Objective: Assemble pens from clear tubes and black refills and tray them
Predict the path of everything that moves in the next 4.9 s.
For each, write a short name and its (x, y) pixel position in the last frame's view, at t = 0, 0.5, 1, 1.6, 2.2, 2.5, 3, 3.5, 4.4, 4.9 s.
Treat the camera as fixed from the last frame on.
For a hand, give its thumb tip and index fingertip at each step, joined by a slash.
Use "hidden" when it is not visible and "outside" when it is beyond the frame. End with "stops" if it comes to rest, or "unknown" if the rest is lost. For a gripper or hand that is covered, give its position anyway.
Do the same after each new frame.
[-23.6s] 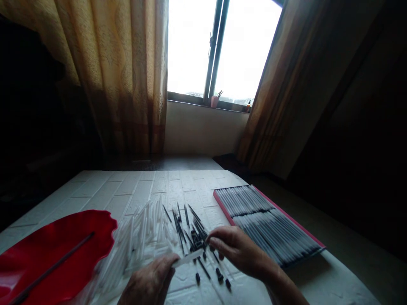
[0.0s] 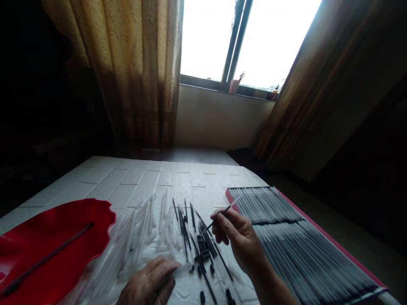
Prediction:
black pen refill: (222, 213) (207, 235) (170, 269) (163, 277) (166, 276) (168, 276) (169, 277) (170, 280) (169, 276) (173, 276)
right hand: (216, 214)/(210, 221) (203, 236)/(196, 243) (189, 262)/(178, 251) (198, 267)/(198, 273) (197, 259)/(194, 261) (197, 261)/(193, 262) (194, 264)/(191, 265) (191, 261)/(199, 271) (195, 260)/(193, 264) (189, 254)/(208, 274)

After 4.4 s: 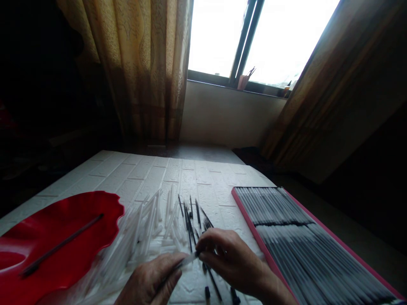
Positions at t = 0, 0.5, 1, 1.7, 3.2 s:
clear pen tube: (177, 267) (181, 268) (180, 267) (179, 266) (185, 259)
black pen refill: (175, 269) (179, 270) (178, 269) (177, 267) (183, 261)
right hand: (201, 256)/(199, 259) (195, 249)/(213, 270) (198, 254)/(195, 255) (197, 251)/(201, 259) (206, 243)/(214, 256)

